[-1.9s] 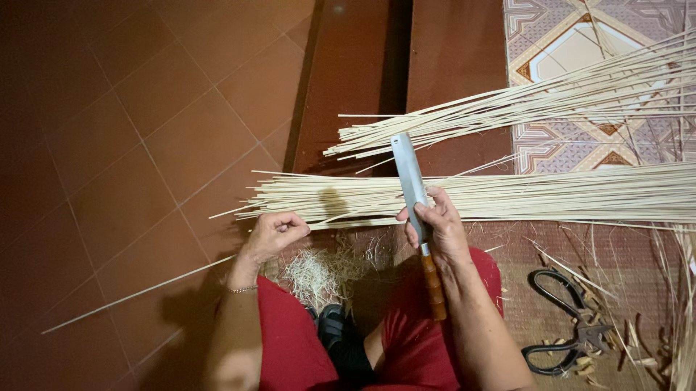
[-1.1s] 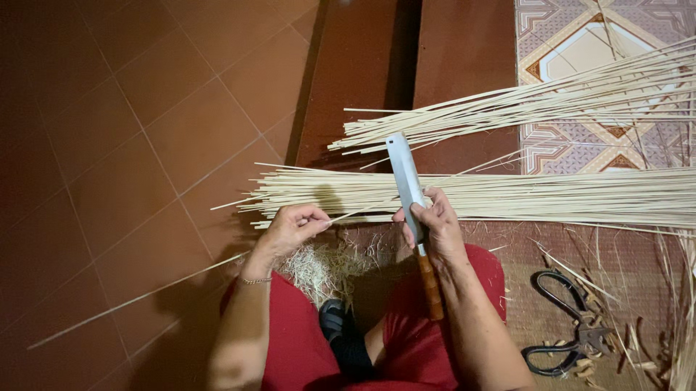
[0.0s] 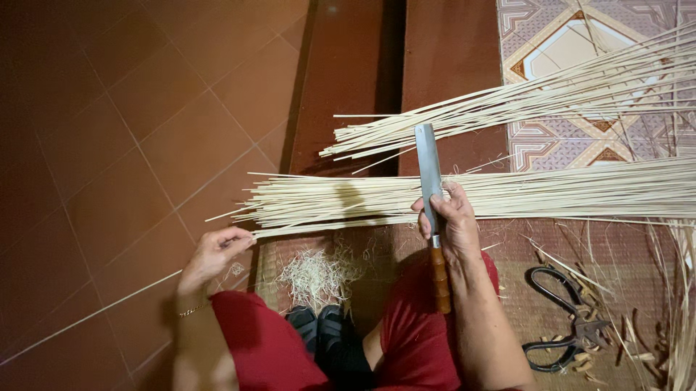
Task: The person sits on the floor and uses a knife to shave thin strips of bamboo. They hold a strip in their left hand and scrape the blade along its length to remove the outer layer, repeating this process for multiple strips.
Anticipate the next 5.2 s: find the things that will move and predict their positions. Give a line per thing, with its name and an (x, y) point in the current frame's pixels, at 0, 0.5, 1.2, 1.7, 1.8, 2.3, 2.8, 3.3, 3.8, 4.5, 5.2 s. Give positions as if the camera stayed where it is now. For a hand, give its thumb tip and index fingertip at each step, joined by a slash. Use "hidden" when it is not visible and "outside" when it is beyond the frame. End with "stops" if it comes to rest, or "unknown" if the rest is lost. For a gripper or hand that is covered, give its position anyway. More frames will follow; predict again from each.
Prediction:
knife with wooden handle: (433, 210) (453, 206) (371, 241) (443, 207) (420, 215) (372, 239) (384, 231) (377, 237) (387, 229) (408, 219) (384, 231)
long thin bamboo strip: (244, 240) (233, 238) (395, 191) (305, 222) (315, 219) (338, 223) (332, 222) (335, 224) (325, 227) (298, 232) (303, 237)
left hand: (248, 241)/(253, 240) (230, 240)/(234, 237) (338, 215)/(338, 216) (299, 224)/(301, 227) (311, 221)/(315, 224) (342, 217)/(347, 212) (338, 222)/(344, 218) (335, 226)/(340, 223) (330, 227)/(335, 222) (300, 233)/(304, 230) (339, 227)/(343, 225)
right hand: (434, 196)/(437, 186) (457, 189)/(460, 180) (370, 225)/(365, 207) (441, 193)/(438, 169) (418, 199)/(413, 178) (370, 227)/(367, 211) (382, 219)/(380, 205) (375, 223)/(377, 211) (387, 215)/(388, 207) (406, 204)/(409, 197) (381, 219)/(382, 210)

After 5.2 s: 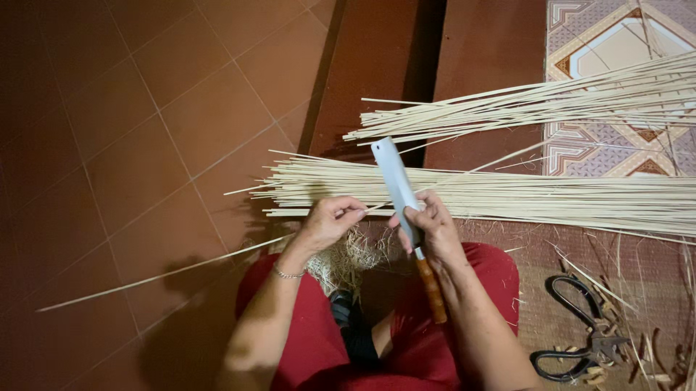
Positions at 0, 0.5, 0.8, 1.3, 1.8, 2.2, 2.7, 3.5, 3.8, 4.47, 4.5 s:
knife with wooden handle: (409, 222) (422, 217) (430, 214) (392, 229) (420, 216) (435, 210) (455, 206) (472, 202) (404, 231) stops
long thin bamboo strip: (326, 222) (333, 220) (308, 226) (353, 218) (334, 221) (327, 220) (303, 225) (261, 222) (291, 230) (299, 235) (299, 234)
left hand: (363, 215)/(367, 213) (339, 220)/(344, 217) (330, 224)/(335, 220) (362, 215)/(364, 215) (346, 221)/(349, 220) (332, 221)/(336, 220) (298, 227)/(302, 225) (262, 223)/(264, 219) (332, 212)/(335, 211) (355, 215)/(357, 212) (354, 215)/(356, 212)
right hand: (407, 209)/(409, 200) (423, 203)/(428, 192) (432, 200)/(436, 191) (392, 215)/(394, 207) (419, 203)/(423, 191) (438, 196)/(442, 186) (458, 193)/(460, 184) (474, 189)/(473, 175) (404, 217)/(399, 193) (397, 215)/(397, 206) (399, 214)/(398, 205)

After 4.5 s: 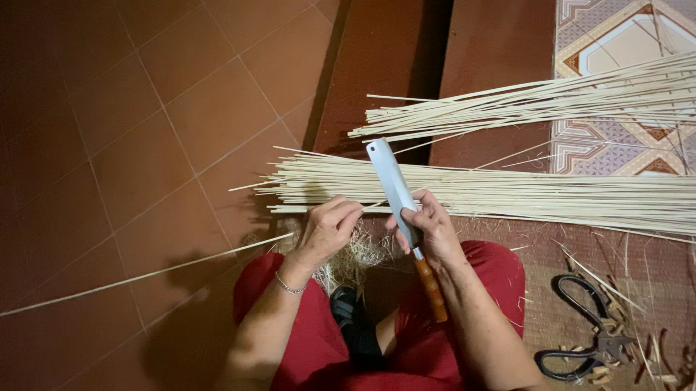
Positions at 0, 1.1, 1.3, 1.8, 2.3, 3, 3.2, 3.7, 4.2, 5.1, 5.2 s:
knife with wooden handle: (407, 223) (391, 233) (390, 232) (391, 230) (401, 226) (506, 198) (480, 201) (391, 232) (409, 221) (393, 228) (389, 230)
long thin bamboo strip: (304, 229) (333, 225) (334, 225) (338, 223) (332, 223) (341, 209) (344, 204) (360, 207) stops
left hand: (360, 210)/(361, 207) (359, 211)/(359, 211) (362, 211)/(365, 214) (364, 211)/(369, 207) (362, 209)/(364, 208) (304, 219)/(305, 218) (317, 213)/(320, 213) (365, 204)/(371, 194) (364, 208)/(366, 208) (353, 211)/(356, 213) (358, 211)/(358, 213)
right hand: (405, 210)/(404, 201) (391, 220)/(386, 201) (385, 221)/(382, 206) (389, 218)/(388, 211) (397, 213)/(394, 201) (511, 183)/(512, 172) (479, 187)/(476, 170) (388, 219)/(383, 204) (408, 208)/(408, 195) (394, 216)/(391, 197) (386, 218)/(382, 204)

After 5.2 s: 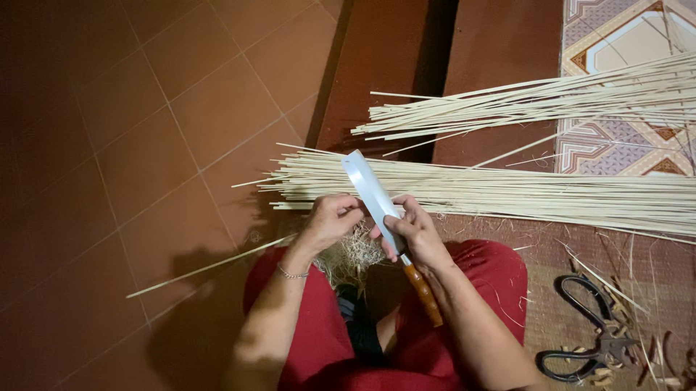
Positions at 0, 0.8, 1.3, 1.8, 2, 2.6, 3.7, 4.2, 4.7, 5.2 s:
knife with wooden handle: (391, 230) (427, 214) (392, 229) (405, 220) (418, 215) (388, 229) (448, 204) (399, 228) (455, 205) (392, 231)
long thin bamboo strip: (368, 206) (362, 210) (386, 202) (379, 205) (379, 204) (375, 206) (352, 210) (377, 203) (419, 186) (435, 184)
left hand: (360, 212)/(361, 213) (356, 215)/(357, 214) (360, 209)/(361, 213) (366, 210)/(367, 211) (362, 211)/(364, 210) (361, 211)/(361, 216) (325, 218)/(328, 216) (359, 212)/(363, 211) (341, 213)/(343, 213) (363, 211)/(364, 215)
right hand: (389, 218)/(385, 204) (429, 199)/(432, 190) (389, 217)/(387, 203) (403, 208)/(402, 199) (417, 201)/(417, 194) (386, 218)/(386, 210) (449, 190)/(451, 183) (399, 213)/(397, 201) (454, 189)/(451, 176) (390, 218)/(388, 208)

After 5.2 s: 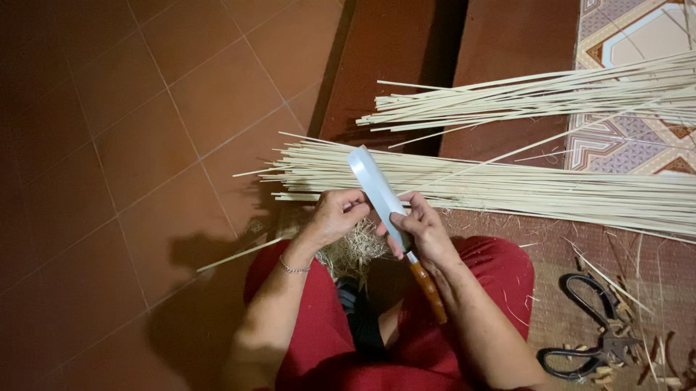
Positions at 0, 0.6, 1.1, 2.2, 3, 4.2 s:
knife with wooden handle: (396, 227) (408, 218) (432, 209) (399, 223) (413, 218) (471, 204)
long thin bamboo strip: (440, 180) (439, 180) (434, 182) (435, 177) (439, 180) (421, 190)
left hand: (367, 206)/(368, 210) (365, 208)/(369, 208) (350, 211)/(354, 207) (359, 206)/(362, 207) (361, 210)/(365, 208) (320, 219)/(324, 217)
right hand: (395, 214)/(392, 204) (407, 206)/(407, 198) (431, 196)/(434, 185) (399, 212)/(394, 194) (412, 205)/(412, 193) (474, 189)/(474, 180)

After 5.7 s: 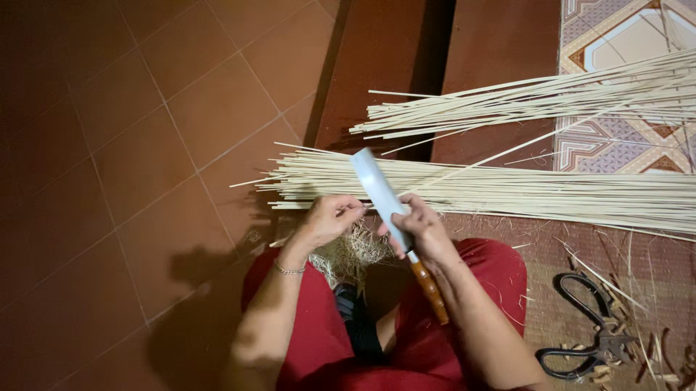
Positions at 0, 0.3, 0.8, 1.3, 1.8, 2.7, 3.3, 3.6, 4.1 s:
knife with wooden handle: (399, 228) (393, 229) (413, 220) (432, 214) (458, 209) (501, 199) (387, 238) (435, 212) (391, 235)
long thin bamboo strip: (468, 168) (471, 168) (472, 170) (470, 175) (466, 180) (455, 182) (475, 166) (480, 167) (495, 169)
left hand: (360, 212)/(360, 215) (363, 210)/(363, 215) (361, 214)/(363, 212) (336, 219)/(338, 217) (309, 224)/(311, 222) (293, 226)/(296, 226) (359, 213)/(359, 215) (343, 214)/(346, 215) (366, 210)/(371, 213)
right hand: (397, 213)/(394, 200) (389, 217)/(387, 208) (409, 208)/(409, 202) (432, 200)/(431, 193) (460, 195)/(460, 190) (502, 185)/(499, 171) (384, 221)/(381, 211) (433, 194)/(432, 187) (386, 221)/(383, 212)

